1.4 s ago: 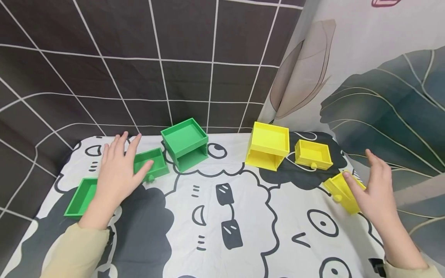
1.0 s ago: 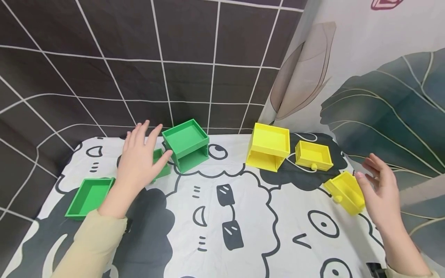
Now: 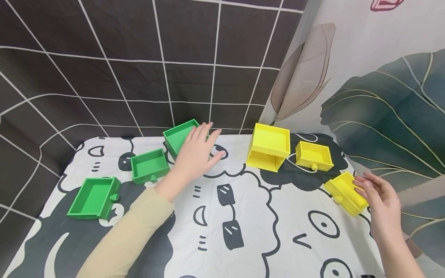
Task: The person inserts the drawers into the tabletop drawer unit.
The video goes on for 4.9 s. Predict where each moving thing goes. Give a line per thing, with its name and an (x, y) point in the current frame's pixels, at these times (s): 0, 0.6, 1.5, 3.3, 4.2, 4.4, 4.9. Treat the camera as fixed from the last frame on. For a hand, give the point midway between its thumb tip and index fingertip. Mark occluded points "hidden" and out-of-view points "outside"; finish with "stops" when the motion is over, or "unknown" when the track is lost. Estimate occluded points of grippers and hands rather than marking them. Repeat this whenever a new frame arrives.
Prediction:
yellow drawer with knob: (346, 193) (346, 193) (346, 193) (346, 193) (352, 191) (349, 189) (333, 181)
left hand: (224, 140) (244, 142) (254, 137) (260, 132) (257, 132) stops
right hand: (368, 177) (357, 186) (338, 195) unknown

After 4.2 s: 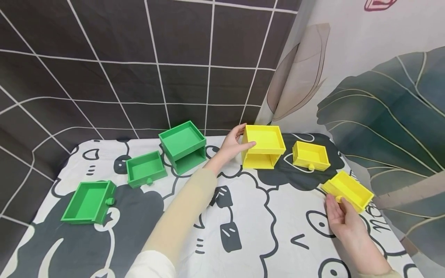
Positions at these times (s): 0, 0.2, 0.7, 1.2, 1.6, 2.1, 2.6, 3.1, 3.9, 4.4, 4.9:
yellow drawer with knob: (348, 192) (345, 190) (328, 183) (311, 179) (301, 179) (283, 175) (271, 171) (269, 169) (267, 168) (266, 167) (265, 164)
right hand: (347, 196) (347, 195) (333, 192) (317, 190) (308, 190) (291, 187) (279, 183) (277, 181) (274, 181) (274, 179) (271, 174)

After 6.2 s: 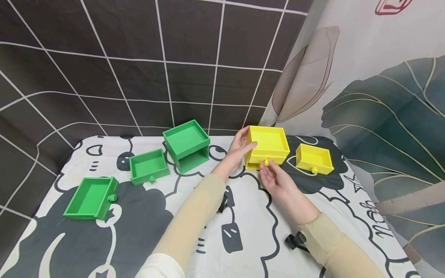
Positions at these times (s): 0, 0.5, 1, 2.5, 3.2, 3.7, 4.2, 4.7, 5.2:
right hand: (272, 160) (272, 159) (272, 160) (291, 173) (309, 175) (321, 176) (326, 175) (325, 172) (323, 171)

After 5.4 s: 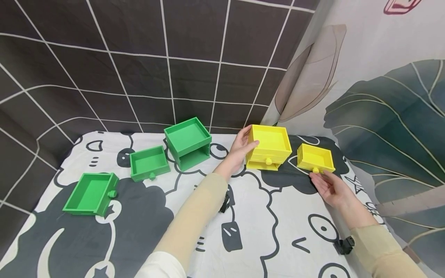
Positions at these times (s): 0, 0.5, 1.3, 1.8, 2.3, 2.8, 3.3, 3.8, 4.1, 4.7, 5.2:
yellow drawer with knob: (316, 158) (316, 158) (316, 158) (318, 158) (319, 160) (320, 164) (319, 168) (314, 170) (311, 172) (305, 177) (299, 182)
right hand: (325, 171) (322, 169) (320, 168) (322, 168) (325, 169) (325, 174) (325, 179) (323, 183) (320, 185) (315, 190) (309, 195)

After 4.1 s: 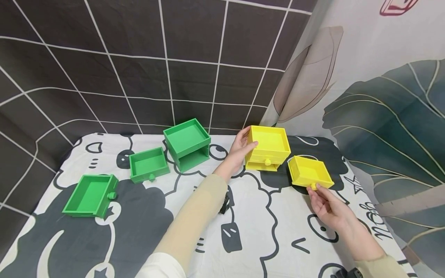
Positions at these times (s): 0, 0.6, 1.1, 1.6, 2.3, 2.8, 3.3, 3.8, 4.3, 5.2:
yellow drawer with knob: (310, 172) (304, 177) (298, 182) (293, 183) (280, 182) (273, 180) (267, 178) (266, 176) stops
right hand: (319, 185) (314, 190) (308, 195) (301, 197) (286, 195) (278, 194) (272, 192) (270, 189) (271, 189) (269, 184)

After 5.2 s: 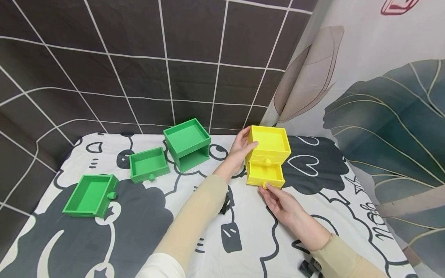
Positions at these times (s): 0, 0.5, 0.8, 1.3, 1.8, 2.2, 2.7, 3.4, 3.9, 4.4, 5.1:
yellow drawer with knob: (266, 174) (265, 174) (264, 174) (265, 173) (265, 171) (264, 168) stops
left hand: (257, 134) (257, 134) (257, 134) (257, 134) (257, 134) (258, 134) (257, 134) (257, 134) (257, 134) (257, 134) (253, 143)
right hand: (269, 185) (268, 184) (267, 183) (269, 183) (267, 178) (267, 173) (268, 168) (268, 168) (267, 168) (268, 167) (269, 171)

